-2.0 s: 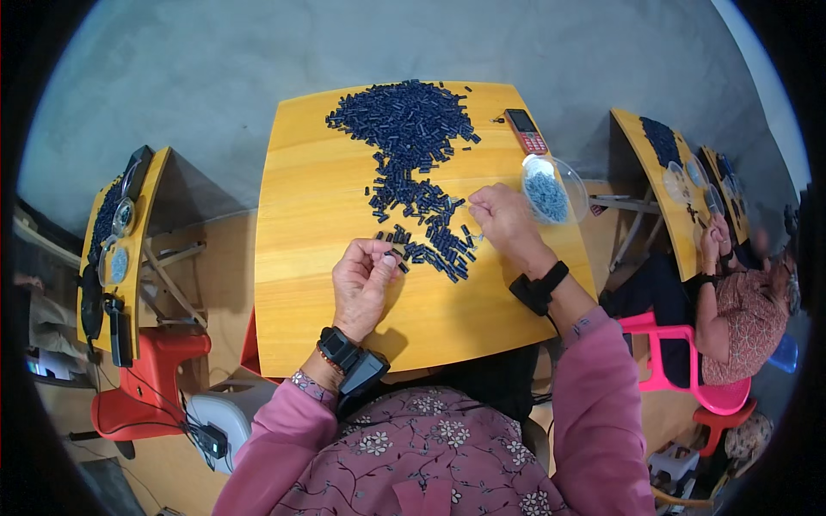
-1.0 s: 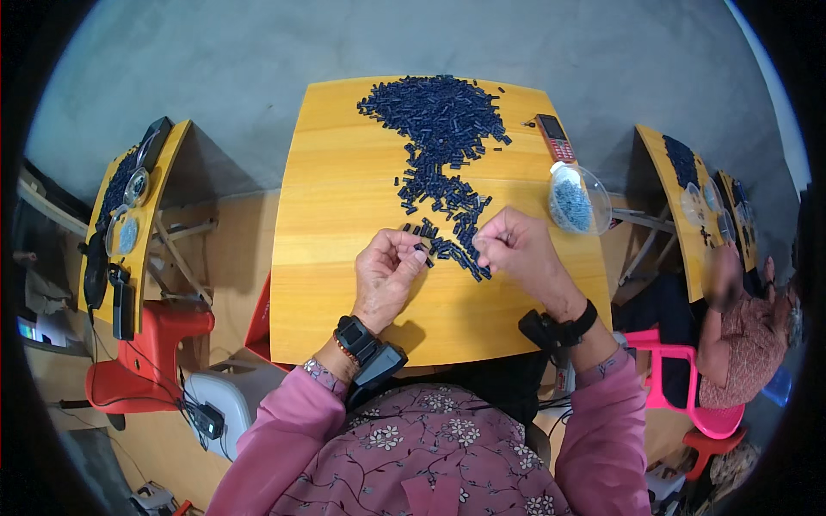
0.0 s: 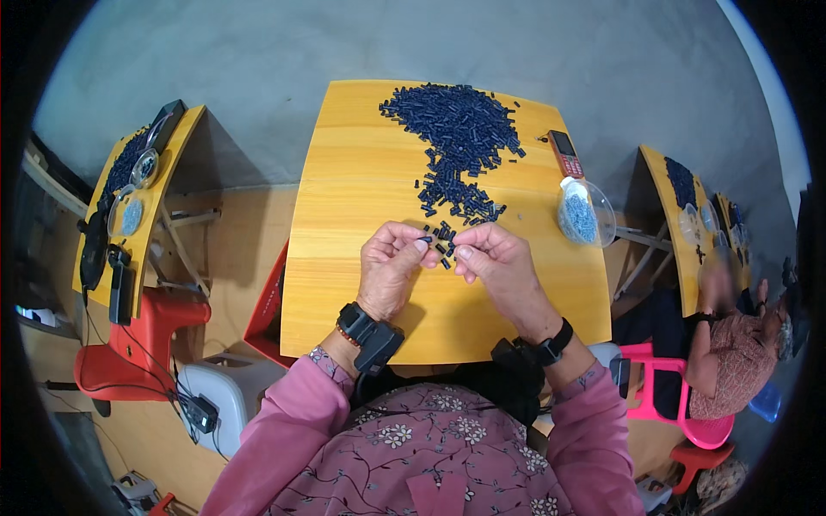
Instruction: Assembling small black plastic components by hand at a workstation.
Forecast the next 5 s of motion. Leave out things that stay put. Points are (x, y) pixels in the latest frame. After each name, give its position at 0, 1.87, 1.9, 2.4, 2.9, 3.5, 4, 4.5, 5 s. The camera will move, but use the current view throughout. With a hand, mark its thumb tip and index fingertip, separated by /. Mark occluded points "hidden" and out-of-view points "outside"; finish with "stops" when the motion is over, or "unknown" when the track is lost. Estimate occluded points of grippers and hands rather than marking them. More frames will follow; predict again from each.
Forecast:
small black plastic tube: (426, 240) (442, 251) (442, 251) (443, 255) (446, 257) (445, 259) (439, 253) (446, 263) (437, 253)
left hand: (422, 241)/(418, 235) (441, 255)/(439, 248) (441, 255)/(439, 248) (443, 255)/(440, 250) (444, 258)/(439, 254) (444, 262)/(438, 258) (436, 255)/(431, 254) (444, 267)/(440, 265) (437, 254)/(437, 252)
right hand: (461, 249)/(455, 245) (460, 247)/(455, 240) (459, 248)/(454, 241) (457, 252)/(458, 251) (460, 251)/(457, 246) (454, 260)/(448, 252) (454, 264)/(448, 254) (458, 276)/(454, 270) (481, 214)/(482, 212)

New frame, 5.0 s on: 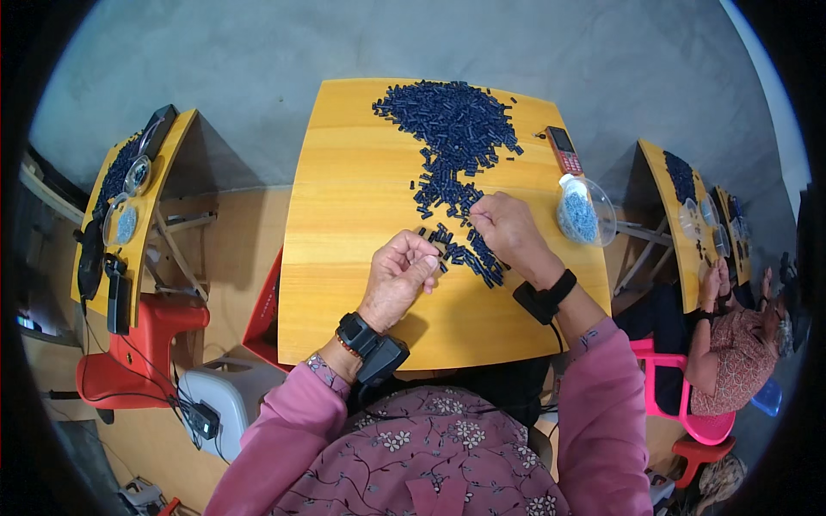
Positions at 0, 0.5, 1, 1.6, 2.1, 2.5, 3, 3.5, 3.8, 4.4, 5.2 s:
tiny black plastic insert: hidden hidden (460, 219) (461, 224) (450, 247) (451, 249) (448, 250) (444, 248) hidden hidden hidden
right hand: (479, 215)/(481, 213) (474, 215)/(480, 218) (469, 221)/(475, 220) (469, 226)/(475, 224) (456, 249)/(456, 242) (460, 248)/(451, 240) (456, 249)/(446, 241) (452, 247)/(443, 239) unknown

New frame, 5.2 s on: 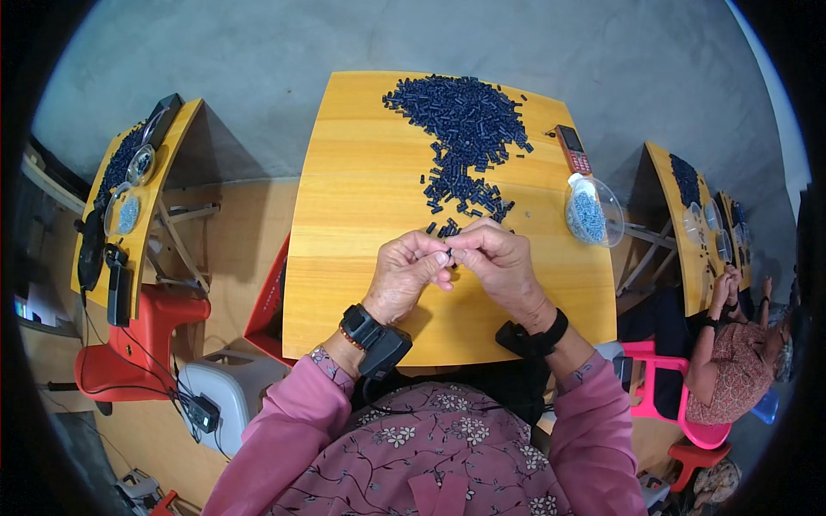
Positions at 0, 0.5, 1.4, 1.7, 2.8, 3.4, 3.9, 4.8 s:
left hand: (443, 254)/(445, 252) (441, 252)/(442, 251) (438, 249)/(439, 241) (434, 246)/(437, 236) (442, 257)/(448, 261) (445, 260)/(448, 265) (445, 252)/(450, 256) (223, 300)/(219, 300)
right hand: (458, 251)/(453, 247) (456, 255)/(450, 248) (443, 265)/(450, 240) (444, 265)/(446, 240) (443, 274)/(450, 253) (445, 279)/(460, 264) (445, 272)/(452, 257) (537, 235)/(535, 225)

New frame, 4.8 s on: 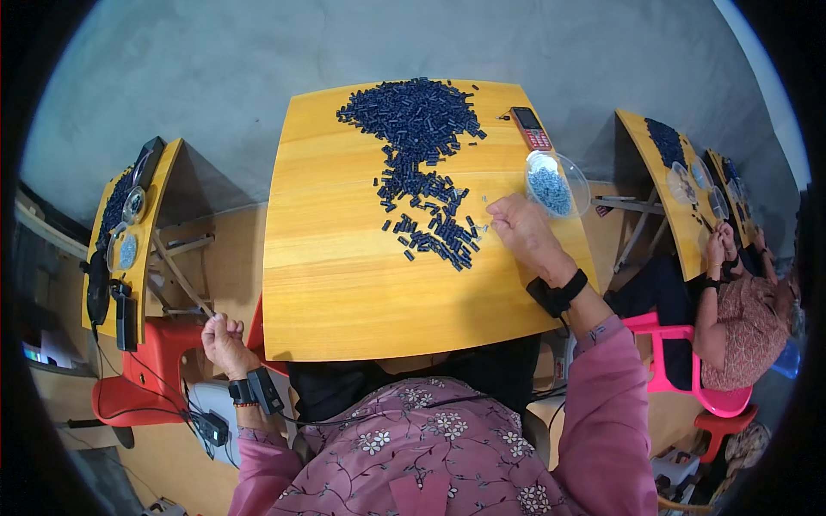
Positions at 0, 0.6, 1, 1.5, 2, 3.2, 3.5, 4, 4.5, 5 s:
small black plastic tube: hidden hidden hidden hidden hidden (387, 228) (386, 228) (366, 222) (378, 220) (414, 208)
left hand: (216, 317)/(213, 318) (218, 302)/(204, 295) (355, 260)/(348, 237) (402, 255)/(393, 223) (403, 255)/(396, 226) (382, 247)/(385, 219) (380, 238)/(382, 217) (363, 224)/(363, 220) (380, 223)/(375, 216) (413, 211)/(411, 204)
right hand: (498, 219)/(495, 208) (492, 217)/(497, 214) (499, 210)/(495, 200) (461, 197)/(464, 194) (461, 200)/(465, 197) (496, 246)/(493, 241) stops

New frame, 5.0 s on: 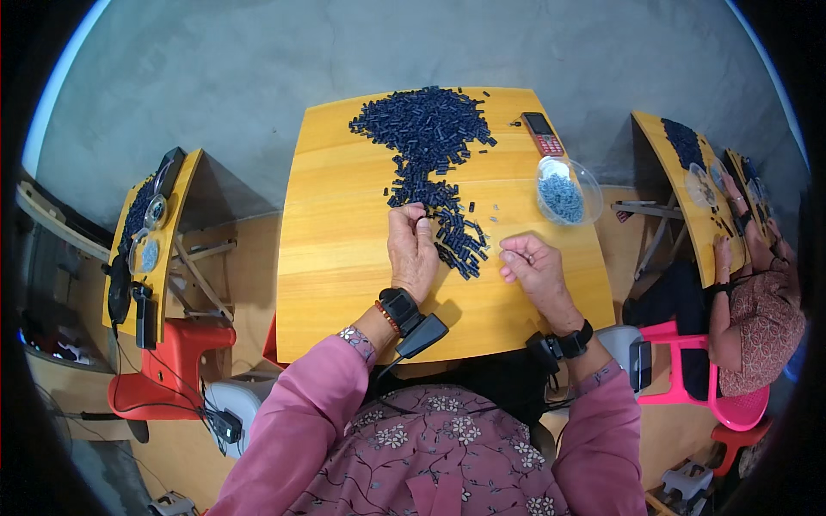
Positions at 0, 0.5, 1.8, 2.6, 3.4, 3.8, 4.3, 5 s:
small black plastic tube: (423, 217) (434, 209) (389, 232) (398, 237) (407, 239) (414, 244) (413, 247) (403, 237)
left hand: (423, 220)/(420, 212) (433, 212)/(432, 207) (386, 231)/(385, 224) (389, 240)/(388, 233) (412, 242)/(408, 230) (416, 247)/(407, 225) (411, 248)/(406, 225) (406, 239)/(400, 224)
right hand: (507, 254)/(503, 248) (506, 253)/(502, 246) (450, 244)/(446, 236) (407, 237)/(403, 230) (421, 245)/(417, 242) (421, 240)/(417, 235) (419, 249)/(408, 240) (436, 234)/(429, 225)

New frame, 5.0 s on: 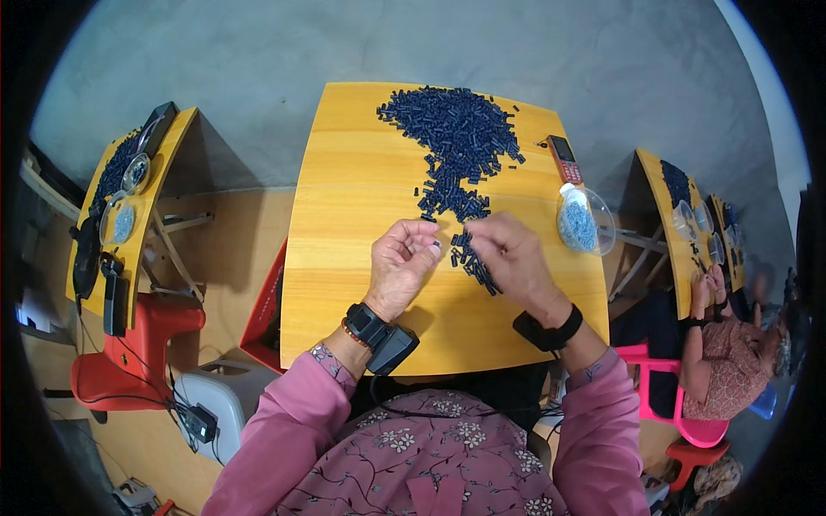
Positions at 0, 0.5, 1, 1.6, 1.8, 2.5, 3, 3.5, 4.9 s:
small black plastic tube: (436, 244) (384, 215) (386, 216) (386, 216) (387, 216) (389, 217) (391, 216) (398, 218) (421, 223)
handful of black plastic tubes: (436, 203) (434, 204) (428, 204) (432, 254) (437, 258) stops
left hand: (439, 247)/(435, 230) (383, 219)/(378, 212) (387, 218)/(382, 211) (385, 219)/(383, 213) (386, 218)/(383, 212) (389, 219)/(386, 213) (393, 218)/(390, 210) (397, 220)/(394, 212) (423, 224)/(420, 215)
right hand: (475, 247)/(470, 237) (454, 220)/(444, 194) (443, 229)/(424, 206) (449, 285)/(430, 261) (469, 270)/(453, 250) (456, 269)/(441, 253) (464, 281)/(448, 263) (463, 252)/(453, 240) (481, 286)/(482, 282)

